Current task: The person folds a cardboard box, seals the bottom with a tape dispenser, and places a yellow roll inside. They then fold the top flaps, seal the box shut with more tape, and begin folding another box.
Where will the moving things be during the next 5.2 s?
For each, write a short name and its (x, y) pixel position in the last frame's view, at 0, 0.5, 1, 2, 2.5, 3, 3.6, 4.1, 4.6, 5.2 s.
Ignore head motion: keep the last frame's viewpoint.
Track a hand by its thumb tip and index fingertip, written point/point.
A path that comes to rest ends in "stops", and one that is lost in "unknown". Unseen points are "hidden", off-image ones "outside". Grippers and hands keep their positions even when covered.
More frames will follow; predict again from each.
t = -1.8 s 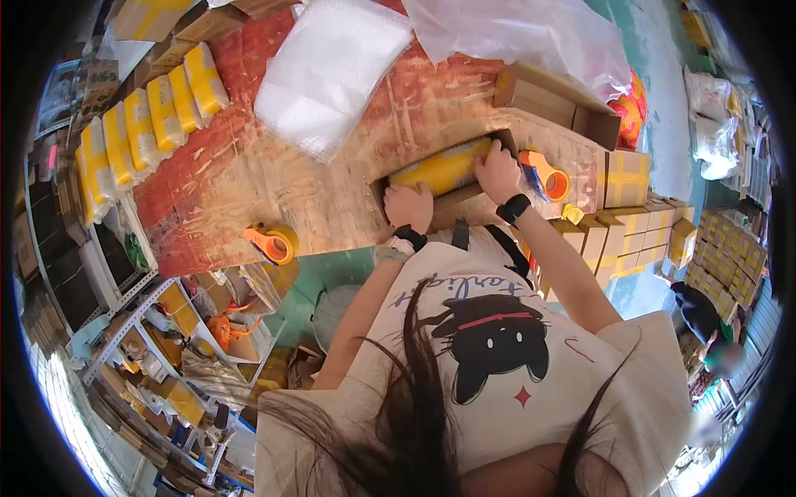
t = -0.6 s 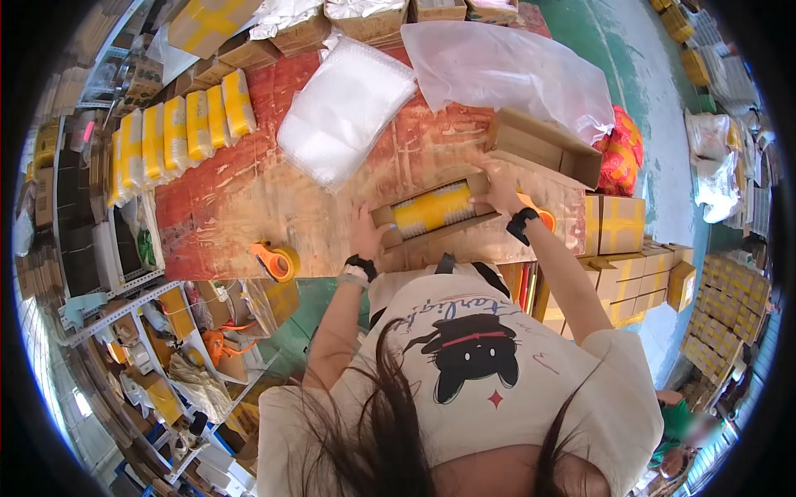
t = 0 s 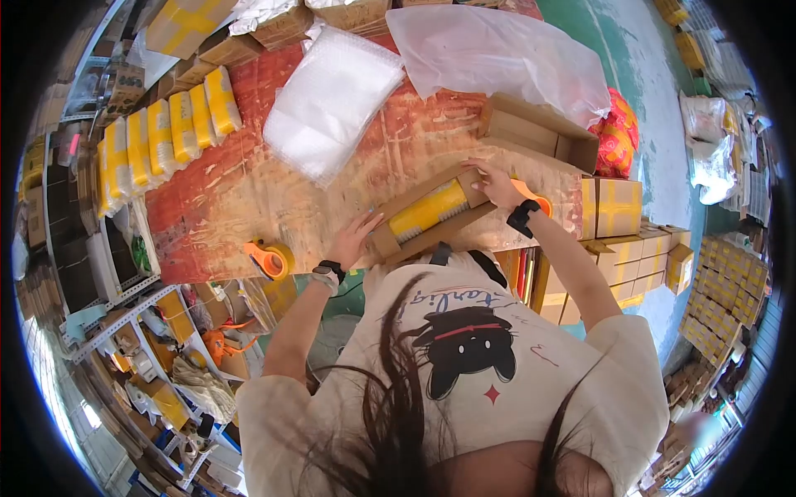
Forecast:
long cardboard box: (429, 212) (431, 224) (436, 230) (427, 237) (430, 228) (435, 226) (447, 231) (418, 237) stops
orange and blue tape dispenser: (532, 200) (532, 200) (532, 200) (532, 200) (532, 200) (532, 200) (529, 196) (463, 264) (440, 274) (503, 261)
left hand: (361, 236)/(380, 214) (363, 251)/(381, 227) (377, 268)/(396, 245) (384, 242)/(387, 218) (387, 219)/(399, 199) (413, 213)/(409, 193) (420, 213)/(412, 200) (387, 228)/(401, 238) (391, 258)/(396, 268) (235, 262)/(248, 263)
right hand: (478, 188)/(465, 166) (482, 182)/(466, 182) (476, 204)/(469, 191) (467, 258)/(473, 225) (464, 238)/(469, 218) (460, 238)/(456, 213) (513, 203)/(528, 209) (488, 277)/(467, 261) (458, 292)/(450, 272) (536, 280)/(525, 267)

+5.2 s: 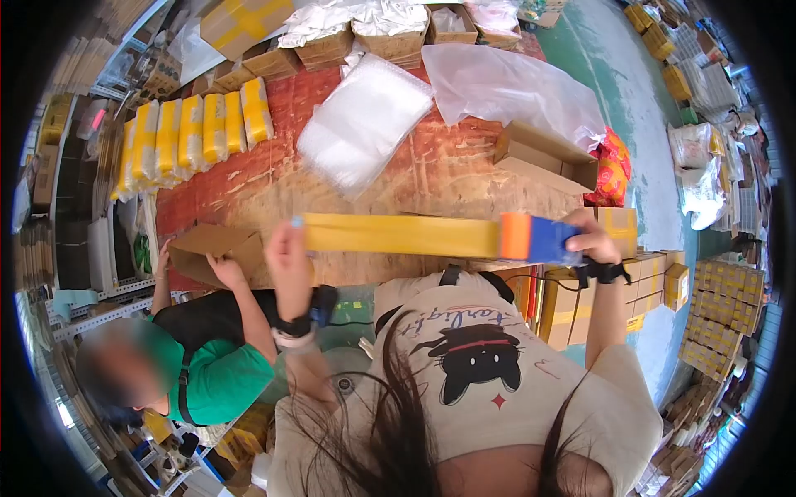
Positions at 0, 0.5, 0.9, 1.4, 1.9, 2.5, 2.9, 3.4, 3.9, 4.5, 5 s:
orange and blue tape dispenser: (539, 239) (556, 213) (549, 240) (537, 257) (542, 247) (524, 242) stops
left hand: (294, 221)/(306, 227) (341, 179)/(341, 193) (449, 174)/(440, 178) (581, 267)/(582, 268) (638, 263)/(634, 265) (642, 261)/(639, 259) (619, 249)/(615, 246) (594, 262)/(589, 266) (562, 272)/(556, 276) (388, 229)/(377, 239) (351, 226)/(347, 232)
right hand: (570, 248)/(556, 245) (575, 212)/(572, 219) (570, 234)/(558, 233) (558, 259)/(549, 258) (555, 259)/(555, 257) (465, 253)/(469, 231) (460, 249)/(459, 235) (447, 260)/(445, 251) (436, 255)/(443, 238) (441, 260)/(447, 243) (443, 263)/(444, 245)

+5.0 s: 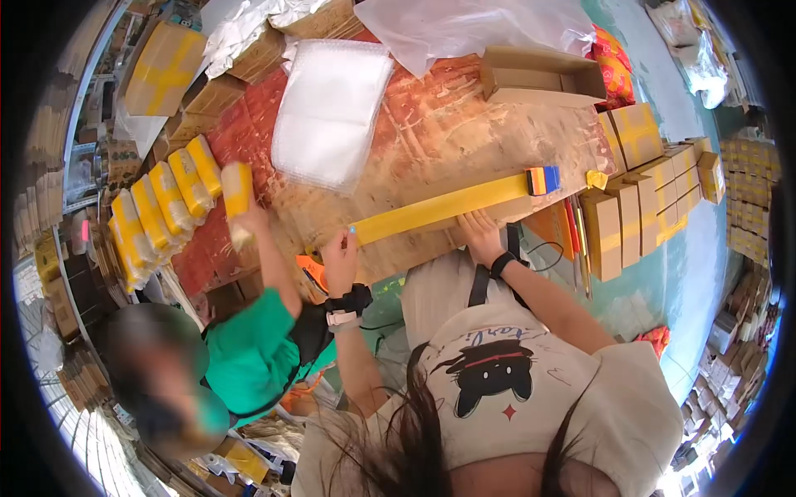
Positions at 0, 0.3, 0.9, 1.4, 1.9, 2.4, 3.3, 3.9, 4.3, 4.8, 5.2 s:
long cardboard box: (454, 210) (445, 186) (444, 191) (447, 188) (442, 183) (432, 188) (415, 227) (408, 245) (408, 242) stops
left hand: (352, 231)/(351, 238) (360, 220)/(358, 228) (379, 216)/(376, 222) (407, 212)/(397, 212) (392, 211)/(388, 215) (407, 212)/(399, 214) (419, 221)/(413, 209) (446, 228)/(407, 207) stops
right hand: (466, 231)/(461, 211) (462, 226)/(459, 209) (465, 226)/(460, 210) (467, 227)/(460, 210) (470, 224)/(460, 210) (469, 222)/(459, 209) (486, 219)/(470, 207) stops

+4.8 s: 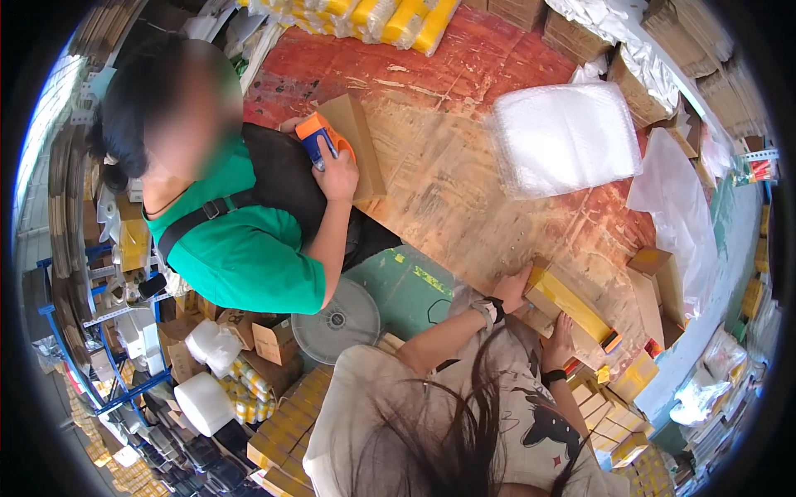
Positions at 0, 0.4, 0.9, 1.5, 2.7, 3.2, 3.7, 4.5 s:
long cardboard box: (567, 307) (566, 308) (566, 309) (567, 308) (578, 321) stops
orange and blue tape dispenser: (612, 342) (612, 342) (612, 342) (612, 342) (622, 346) (621, 347) (628, 358) (615, 352)
left hand: (527, 295)/(530, 258) (531, 297)/(529, 260) (525, 297)/(530, 259) (529, 299)/(528, 260) (541, 302)/(559, 274) stops
right hand: (555, 329)/(563, 312) (556, 329)/(563, 313) (558, 328)/(563, 312) (558, 330)/(563, 313) (618, 354)/(628, 341) (619, 363)/(639, 341) (620, 372)/(636, 356) (610, 367)/(625, 346)

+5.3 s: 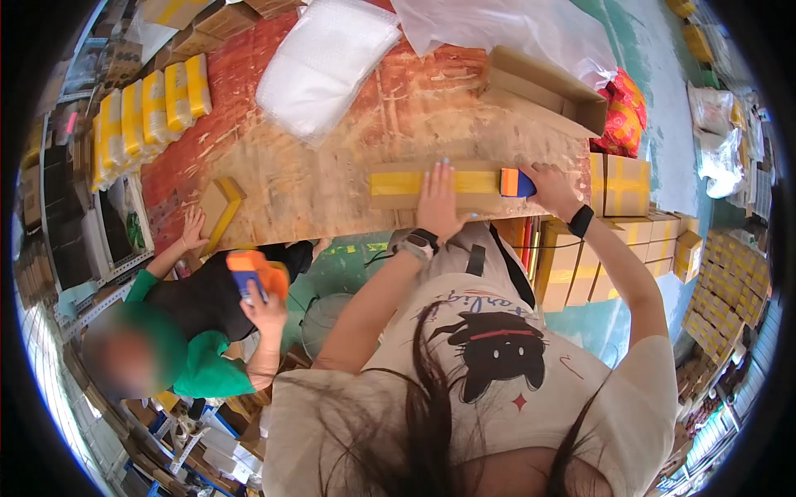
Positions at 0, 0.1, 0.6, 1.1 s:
long cardboard box: (438, 188) (436, 187) (428, 183) (404, 167)
orange and blue tape dispenser: (519, 183) (519, 183) (517, 180) (498, 170)
left hand: (471, 210)/(450, 167) (480, 212)/(465, 167) (470, 190)/(475, 158) (442, 182)/(438, 141)
right hand: (531, 198)/(524, 169) (529, 198)/(522, 168) (524, 200)/(522, 175) (507, 172)/(509, 175)

